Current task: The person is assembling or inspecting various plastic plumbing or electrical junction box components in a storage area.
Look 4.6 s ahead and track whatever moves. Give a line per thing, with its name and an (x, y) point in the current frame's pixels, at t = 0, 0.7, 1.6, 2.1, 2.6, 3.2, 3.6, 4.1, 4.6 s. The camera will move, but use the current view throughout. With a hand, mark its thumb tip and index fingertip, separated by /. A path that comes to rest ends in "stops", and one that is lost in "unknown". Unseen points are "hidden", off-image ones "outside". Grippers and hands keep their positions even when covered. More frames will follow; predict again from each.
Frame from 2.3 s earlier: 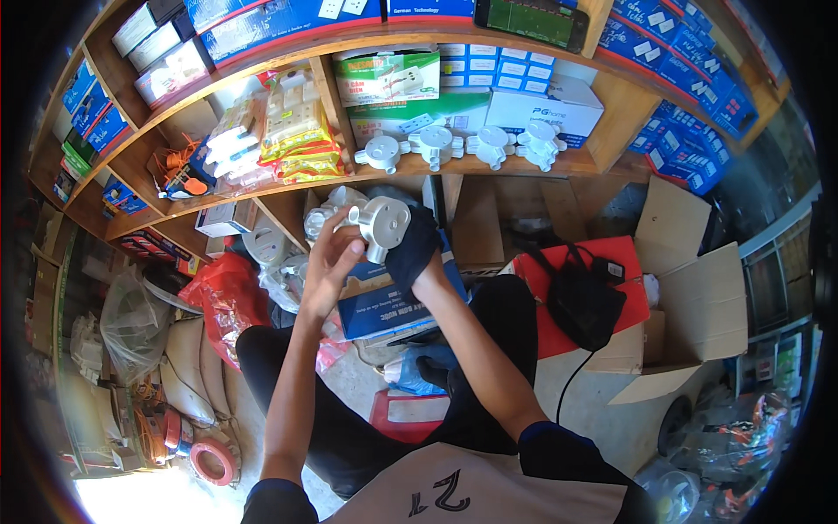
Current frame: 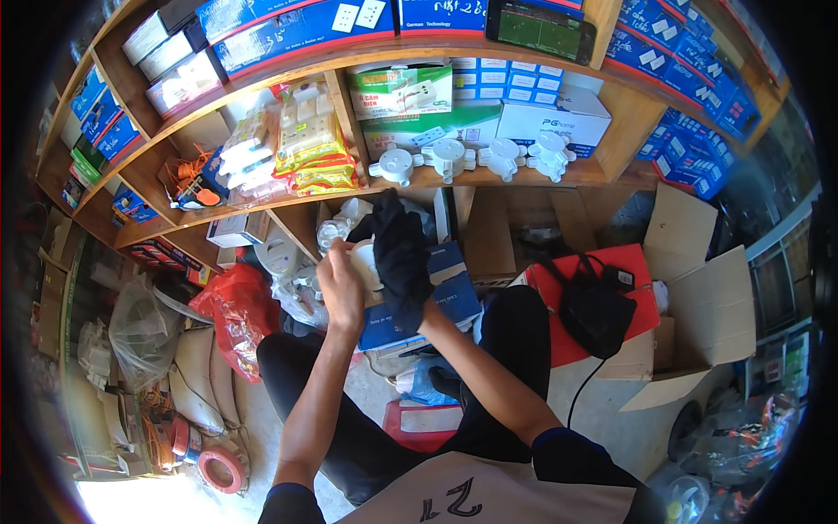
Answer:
white round junction box: (365, 265) (344, 234) (343, 249) (372, 269) (302, 247) (330, 229) (335, 235) (345, 256) (351, 233)
black cloth: (399, 258) (382, 280) (421, 292) (462, 173) (355, 273) (383, 248) (391, 252) (395, 257) (401, 248)
left hand: (338, 246)/(352, 251) (309, 241)/(334, 234) (338, 239)/(346, 219) (336, 237)/(389, 242) (285, 232)/(330, 222) (337, 228)/(347, 212) (343, 231)/(352, 215) (364, 263)/(356, 230) (377, 256)/(336, 197)
right hand: (373, 270)/(367, 248) (355, 269)/(360, 253) (402, 290)/(389, 270) (445, 205)/(433, 133) (339, 273)/(323, 252) (347, 255)/(345, 236) (362, 257)/(349, 234) (371, 277)/(367, 265) (368, 251)/(363, 229)

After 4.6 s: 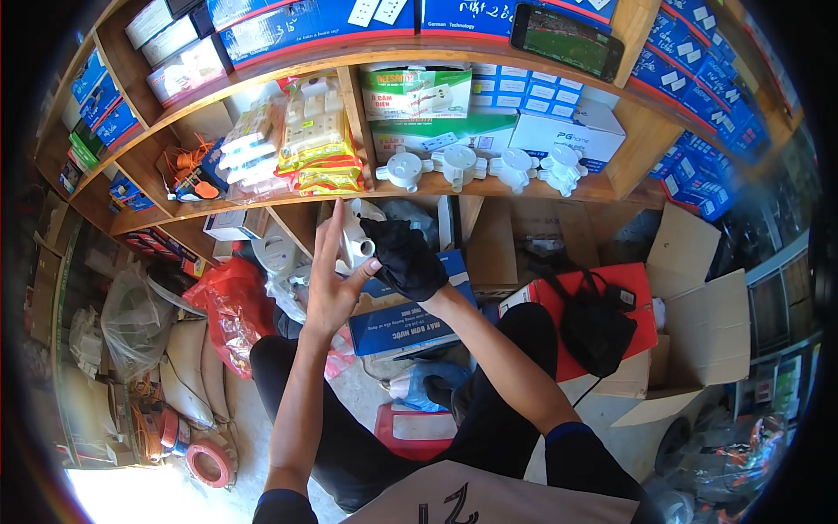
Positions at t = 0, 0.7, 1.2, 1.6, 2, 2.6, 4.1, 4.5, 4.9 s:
white round junction box: (355, 241) (352, 243) (351, 262) (339, 242) (339, 249) (311, 237) (361, 261) (361, 261) (367, 252)
black cloth: (406, 258) (403, 255) (396, 267) (390, 258) (393, 260) (361, 248) (379, 255) (376, 257) (385, 273)
left hand: (381, 266)/(341, 202) (377, 262)/(351, 213) (348, 248)/(362, 246) (298, 226)/(343, 216) (347, 235)/(365, 235) (306, 239)/(318, 231) (351, 238)/(384, 251) (349, 247)/(359, 251) (371, 253)/(358, 239)
right hand: (372, 259)/(367, 237) (372, 266)/(359, 242) (368, 278)/(360, 259) (370, 260)/(363, 253) (365, 272)/(352, 257) (393, 279)/(383, 249) (365, 259)/(392, 251) (368, 250)/(386, 280) (379, 248)/(375, 282)

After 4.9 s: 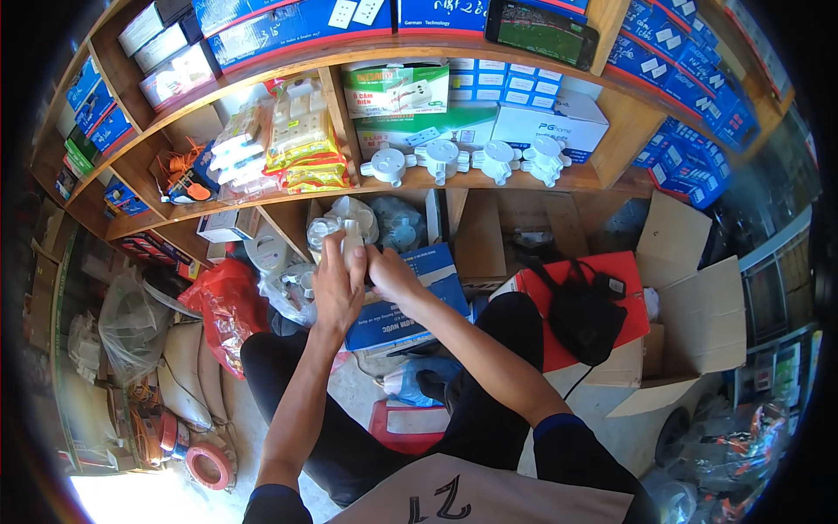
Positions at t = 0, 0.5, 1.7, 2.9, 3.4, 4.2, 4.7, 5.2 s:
white round junction box: (352, 245) (339, 235) (328, 247) (351, 249) (326, 242) (329, 244) (339, 255) (351, 251)
black cloth: (371, 266) (361, 250) (356, 253) (370, 247) (352, 256) (358, 250) (359, 247) (378, 228)
left hand: (355, 245)/(344, 234) (334, 233)/(351, 231) (335, 239)/(348, 231) (359, 244)/(360, 236) (332, 236)/(343, 232) (336, 236)/(349, 233) (326, 241)/(349, 218) (331, 242)/(358, 227)
right hand: (364, 242)/(361, 275) (354, 235)/(357, 262) (343, 257)/(356, 254) (359, 238)/(359, 241) (343, 257)/(354, 279) (345, 260)/(352, 248) (350, 244)/(349, 234) (350, 244)/(358, 249)

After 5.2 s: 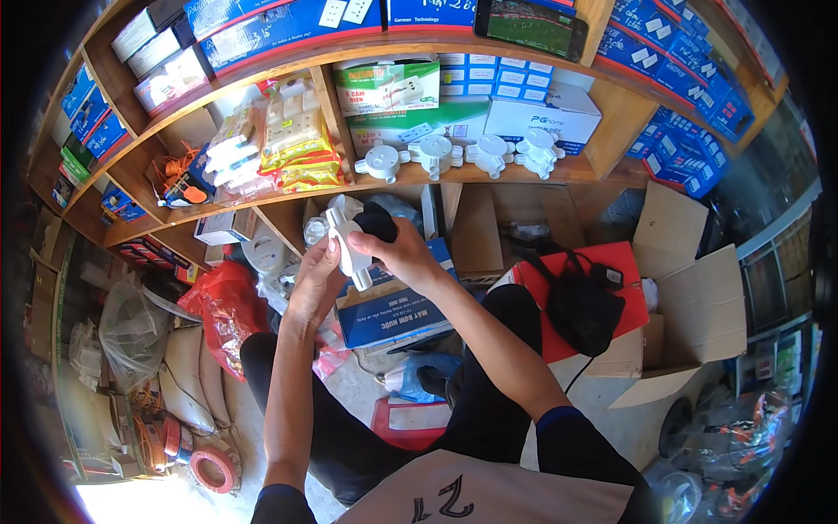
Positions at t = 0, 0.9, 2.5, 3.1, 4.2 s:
white round junction box: (350, 246) (339, 250) (369, 187) (466, 139) (433, 142)
black cloth: (376, 223) (364, 227) hidden (490, 167) (461, 234)
left hand: (329, 237)/(356, 222) (331, 236)/(346, 222) (329, 238)/(340, 230) (274, 291)/(276, 291) (316, 295)/(307, 298)
right hand: (348, 239)/(356, 244) (340, 250)/(352, 213) (410, 190)/(412, 182) (460, 138)/(476, 124) (465, 212)/(464, 209)

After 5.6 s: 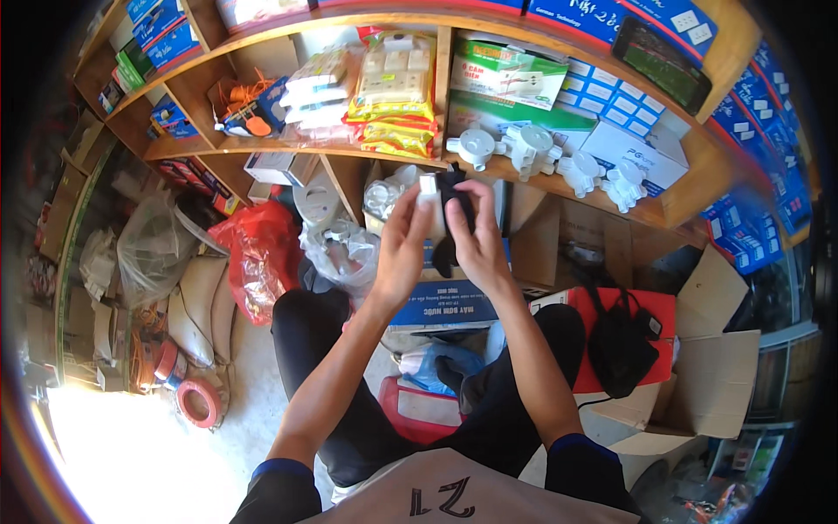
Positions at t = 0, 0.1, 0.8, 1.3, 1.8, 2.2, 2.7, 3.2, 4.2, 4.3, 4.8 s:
black cloth: (453, 212) (427, 226) (442, 212) (449, 239) (412, 218) (460, 239) (484, 223) (455, 274) (450, 247) (449, 246) (394, 346)
white round junction box: (429, 199) (404, 197) (431, 224) (431, 224) (431, 223) (431, 223) (462, 230) (388, 223) (392, 203) (394, 198) (428, 228)
left hand: (423, 204)/(428, 189) (404, 193)/(421, 187) (421, 218)/(429, 206) (438, 216)/(456, 204) (417, 205)/(431, 183) (439, 216)/(443, 207) (461, 235)/(463, 221) (405, 213)/(405, 208) (414, 220)/(414, 210) (412, 218)/(415, 205) (433, 253)/(460, 227)
right hand: (447, 208)/(454, 187) (422, 229)/(425, 195) (456, 206)/(445, 185) (449, 212)/(442, 196) (415, 231)/(415, 200) (453, 195)/(457, 189) (492, 186)/(487, 186) (470, 238)/(447, 230) (465, 218)/(464, 218) (465, 219)/(462, 227) (399, 323)/(393, 315)

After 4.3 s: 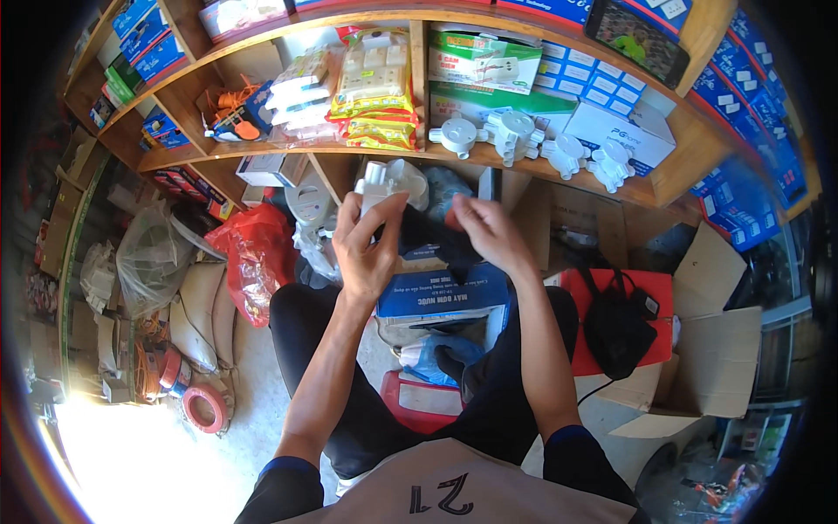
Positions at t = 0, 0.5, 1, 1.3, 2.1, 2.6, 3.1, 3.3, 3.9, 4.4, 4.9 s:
black cloth: (435, 236) (389, 340) (378, 289) (447, 248) (478, 248) (469, 249) (467, 237) (477, 240) (474, 247) (461, 258) (465, 243)
white round junction box: (376, 191) (410, 217) (477, 262) (359, 198) (419, 241) (405, 243) (408, 231) (422, 225) (429, 227) (415, 221) (415, 218)
left hand: (395, 209)/(396, 196) (417, 243)/(441, 215) (476, 273)/(491, 258) (339, 183)/(351, 165) (422, 225)/(414, 210) (402, 225)/(398, 220) (424, 243)/(410, 209) (432, 256)/(416, 199) (443, 245)/(431, 205) (411, 230)/(414, 215) (402, 226)/(422, 200)
right hand: (448, 208)/(447, 216) (393, 316)/(387, 309) (401, 276)/(390, 259) (436, 239)/(425, 215) (437, 239)/(434, 223) (431, 247)/(432, 225) (430, 234)/(428, 218) (444, 228)/(446, 206) (449, 220)/(444, 221) (442, 219)/(430, 235) (443, 236)/(446, 219)

